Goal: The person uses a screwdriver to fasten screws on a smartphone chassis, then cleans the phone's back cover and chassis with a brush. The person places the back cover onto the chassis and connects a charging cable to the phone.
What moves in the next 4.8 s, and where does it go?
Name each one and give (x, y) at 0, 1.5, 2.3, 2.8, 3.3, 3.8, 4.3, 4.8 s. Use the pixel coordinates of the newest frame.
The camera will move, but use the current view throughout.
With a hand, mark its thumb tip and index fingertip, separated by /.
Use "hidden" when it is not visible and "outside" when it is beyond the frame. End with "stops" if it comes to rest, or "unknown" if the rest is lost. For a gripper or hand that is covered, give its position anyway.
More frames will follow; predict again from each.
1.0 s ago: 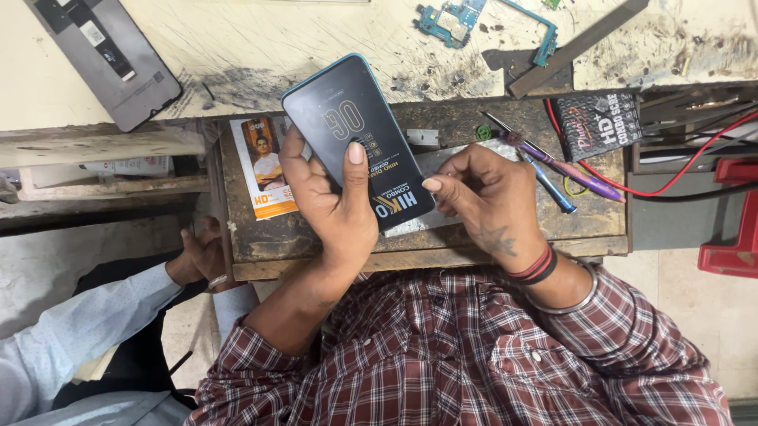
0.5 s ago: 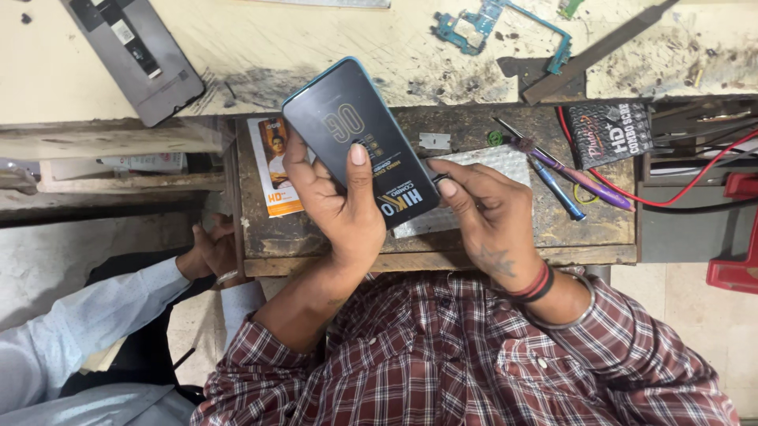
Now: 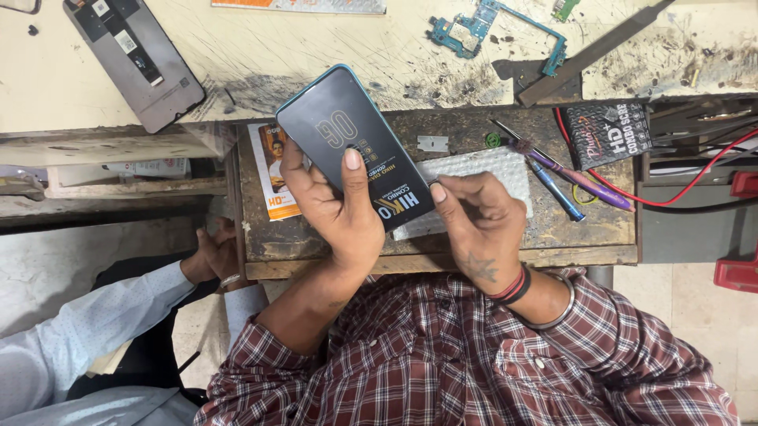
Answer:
blue smartphone with printed screen film: (355, 147) (334, 174) (453, 236) (463, 258) (448, 202) (512, 240) (508, 237) (336, 164)
yellow rubber band: (584, 192) (584, 192) (571, 212) (578, 226) (457, 235) (533, 230) (503, 246) (287, 144)
left hand: (351, 157)/(305, 130) (335, 167)/(325, 129) (471, 244)/(482, 209) (487, 276)/(509, 246) (462, 218)/(464, 189) (527, 286)/(522, 253) (489, 293)/(503, 270) (279, 201)/(265, 179)
right hand: (438, 192)/(443, 187) (593, 61)/(594, 60) (583, 226)/(583, 225) (658, 207)/(620, 244) (531, 336)/(543, 316) (678, 257)/(642, 137) (512, 287)/(507, 239) (600, 205)/(598, 170)

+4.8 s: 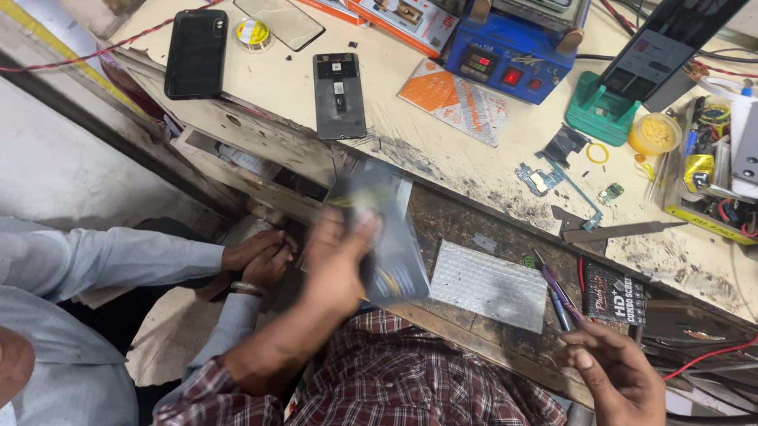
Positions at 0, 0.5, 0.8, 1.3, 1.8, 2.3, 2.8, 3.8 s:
blue smartphone with printed screen film: (379, 234) (266, 188) (249, 185) (199, 172) (229, 223) stops
yellow rubber band: (361, 199) (232, 166) (215, 169) (164, 174) (214, 243) stops
open phone chassis with battery: (552, 5) (552, 5) (552, 5) (552, 5) (552, 5) (552, 5) outside (621, 36)
left hand: (363, 221)/(358, 205) (233, 176)/(240, 162) (216, 174)/(231, 155) (156, 174)/(166, 145) (163, 185)/(171, 161) (470, 101)/(467, 85) outside (585, 57)/(575, 40)
right hand: (581, 356)/(586, 327) (640, 342)/(663, 308) (600, 332)/(633, 276) (542, 311)/(554, 283) (536, 325)/(541, 307) (525, 320)/(530, 305) (509, 302)/(509, 281) (568, 301)/(562, 276)

